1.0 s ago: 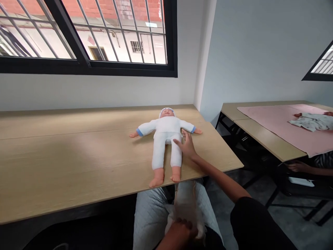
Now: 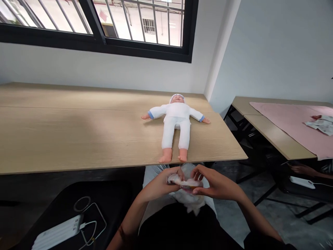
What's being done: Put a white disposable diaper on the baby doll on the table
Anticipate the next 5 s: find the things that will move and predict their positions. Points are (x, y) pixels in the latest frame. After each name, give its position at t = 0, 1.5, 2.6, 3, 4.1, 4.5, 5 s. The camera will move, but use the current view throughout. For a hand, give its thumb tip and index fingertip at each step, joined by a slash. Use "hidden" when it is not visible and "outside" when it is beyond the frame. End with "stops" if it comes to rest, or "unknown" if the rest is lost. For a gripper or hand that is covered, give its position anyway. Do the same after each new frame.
baby doll in white outfit: (177, 116) (180, 115) (176, 113) (181, 115) (183, 112) (183, 112) (179, 114)
white disposable diaper: (187, 187) (200, 175) (207, 139) (208, 142) (209, 136) (208, 144) (207, 146)
left hand: (185, 188)/(183, 184) (173, 140)/(181, 148) (162, 126)/(181, 131) (182, 134)/(199, 139) (187, 140)/(196, 148) (186, 141)/(196, 147) (184, 143)/(193, 150)
right hand: (193, 195)/(191, 180) (205, 173)/(205, 168) (213, 145)/(209, 146) (211, 144)/(208, 144) (217, 133)/(215, 131) (204, 171)/(205, 145) (212, 169)/(204, 154)

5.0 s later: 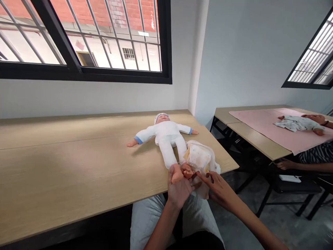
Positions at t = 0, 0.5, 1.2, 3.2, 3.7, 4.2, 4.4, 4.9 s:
white disposable diaper: (200, 164) (200, 163) (202, 163) hidden (176, 160) (172, 161) (171, 161) (168, 162)
left hand: (175, 166)/(186, 173) (174, 167)/(184, 174) (170, 165)/(181, 170) (160, 146)/(180, 149) (162, 173)/(182, 176) (159, 203)/(181, 179) (171, 189)/(173, 187) (182, 137)/(179, 133)
right hand: (209, 189)/(198, 174) (213, 180)/(201, 169) (197, 161)/(198, 147) unknown

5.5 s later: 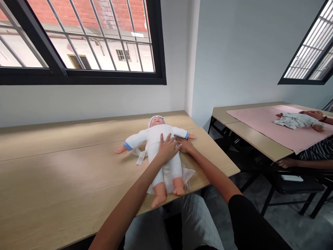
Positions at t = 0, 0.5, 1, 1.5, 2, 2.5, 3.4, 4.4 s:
left hand: (179, 145)/(179, 145) (180, 145)/(179, 146) (180, 145)/(180, 146) (154, 143)/(155, 140) (151, 142)/(150, 144) (150, 143)/(147, 147) (148, 146)/(146, 149) unknown
right hand: (176, 146)/(174, 137) (179, 139)/(177, 139) (178, 138)/(178, 142) (175, 141)/(172, 140) (174, 138)/(174, 140) (175, 140)/(175, 142) (176, 138)/(176, 141) (168, 141)/(170, 140)

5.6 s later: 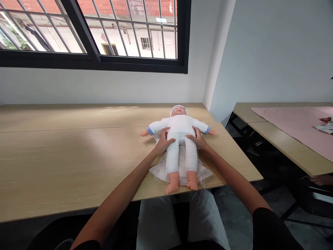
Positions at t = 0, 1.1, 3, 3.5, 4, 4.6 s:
white disposable diaper: (182, 159) (183, 161) (180, 130) stops
left hand: (175, 139)/(170, 129) (183, 154)/(174, 136) (171, 123)/(167, 131) (168, 129)/(164, 134) (161, 128)/(161, 131) (197, 128)/(195, 129)
right hand: (186, 135)/(191, 126) (186, 151)/(188, 138) (193, 123)/(194, 127) (199, 120)/(195, 128) (194, 129)/(197, 132) (196, 132)/(197, 133)

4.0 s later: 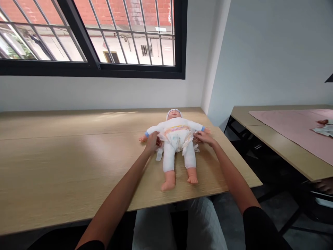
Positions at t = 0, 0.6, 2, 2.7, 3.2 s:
left hand: (159, 133)/(159, 136) (194, 134)/(193, 134) (197, 142)/(194, 138) (197, 144)/(195, 133) (195, 142)/(193, 139)
right hand: (192, 134)/(195, 137) (194, 137)/(195, 138) (197, 132)/(198, 125) (196, 130)/(197, 124) (199, 128)/(201, 123)

